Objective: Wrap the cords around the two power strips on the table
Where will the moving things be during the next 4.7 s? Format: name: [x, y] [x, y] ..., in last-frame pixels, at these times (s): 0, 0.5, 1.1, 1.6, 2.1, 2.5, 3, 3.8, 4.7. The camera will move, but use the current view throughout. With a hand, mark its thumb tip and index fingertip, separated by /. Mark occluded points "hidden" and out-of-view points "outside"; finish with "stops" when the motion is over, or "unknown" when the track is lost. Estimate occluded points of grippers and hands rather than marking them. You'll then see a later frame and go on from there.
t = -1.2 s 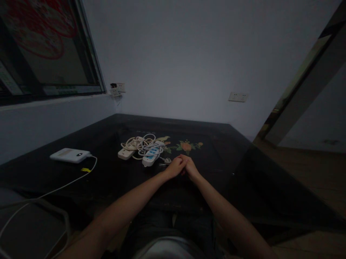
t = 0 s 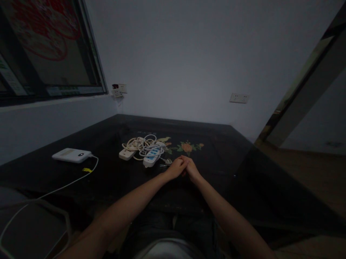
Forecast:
white power strip with blue sockets and cord: [154, 155] [154, 155] [154, 155] [154, 155] [154, 155] [154, 154] [157, 153] [186, 173] [189, 176]
left hand: [189, 159]/[185, 172] [190, 159]/[185, 172] [189, 159]/[186, 171] [190, 162]/[186, 173] [142, 163]/[142, 160] [150, 161]/[148, 165] [153, 156]/[149, 166] [175, 177]/[170, 182] [173, 185]/[172, 183]
right hand: [181, 156]/[177, 162] [181, 156]/[177, 162] [181, 156]/[177, 162] [181, 155]/[177, 161] [171, 164]/[171, 158] [167, 166]/[166, 160] [168, 165]/[168, 161] [204, 179]/[202, 173] [210, 169]/[209, 164]

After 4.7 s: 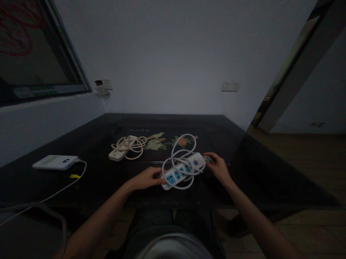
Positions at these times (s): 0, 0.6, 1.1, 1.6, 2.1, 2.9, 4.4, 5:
white power strip with blue sockets and cord: [183, 170] [183, 171] [180, 168] [180, 168] [180, 169] [180, 166] [182, 160] [184, 163]
left hand: [167, 182]/[167, 179] [168, 179]/[168, 180] [169, 170]/[168, 175] [168, 152]/[164, 158] [177, 150]/[179, 150] [172, 140]/[173, 146] [168, 134]/[165, 131] [169, 141]/[166, 138]
right hand: [204, 161]/[203, 156] [200, 145]/[201, 138] [196, 147]/[196, 144] [193, 152]/[194, 145] [190, 150]/[191, 145] [189, 148]/[185, 145] [193, 144]/[193, 146] [188, 163]/[187, 164]

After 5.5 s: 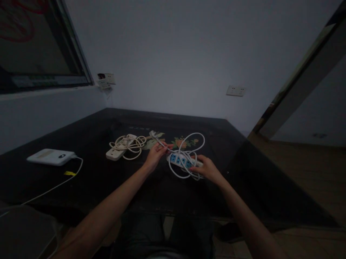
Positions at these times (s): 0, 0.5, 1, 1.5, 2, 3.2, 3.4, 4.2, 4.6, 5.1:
left hand: [169, 148]/[166, 146] [166, 160]/[168, 160] [168, 165]/[174, 159] [167, 162]/[166, 151] [167, 161]/[166, 154] [167, 159]/[166, 158] [166, 157]/[167, 157] [163, 157]/[164, 156] [161, 160]/[164, 156] [160, 156]/[162, 150]
right hand: [190, 169]/[190, 159] [188, 168]/[188, 156] [187, 167]/[187, 155] [184, 173]/[182, 159] [188, 170]/[184, 160] unknown

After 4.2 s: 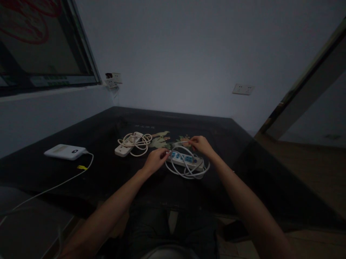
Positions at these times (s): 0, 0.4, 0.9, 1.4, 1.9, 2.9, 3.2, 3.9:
left hand: [169, 154]/[170, 154] [168, 157]/[170, 153] [166, 153]/[169, 148] [171, 158]/[174, 155] [172, 141]/[178, 133] [189, 169]/[193, 168] [193, 170]/[196, 169] [180, 159]/[180, 158]
right hand: [189, 142]/[190, 146] [219, 136]/[217, 139] [223, 143]/[219, 142] [223, 142]/[220, 141] [193, 142]/[187, 141] [195, 165]/[193, 163] [199, 168]/[198, 167] [192, 186]/[190, 181]

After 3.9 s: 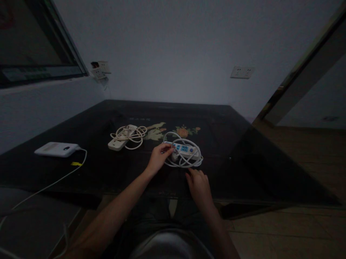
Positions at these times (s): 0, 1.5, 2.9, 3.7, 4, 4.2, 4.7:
white power strip with blue sockets and cord: [183, 150] [180, 150] [179, 149] stops
left hand: [174, 150]/[175, 148] [174, 168]/[175, 164] [176, 166]/[177, 151] [170, 170]/[173, 162] [164, 153]/[167, 150] [162, 146]/[165, 139] [170, 153]/[172, 143]
right hand: [188, 174]/[186, 170] [183, 170]/[185, 164] [221, 178]/[217, 177] [246, 161]/[239, 159] [240, 158]/[233, 158] [237, 159]/[231, 159] [225, 154]/[224, 157]

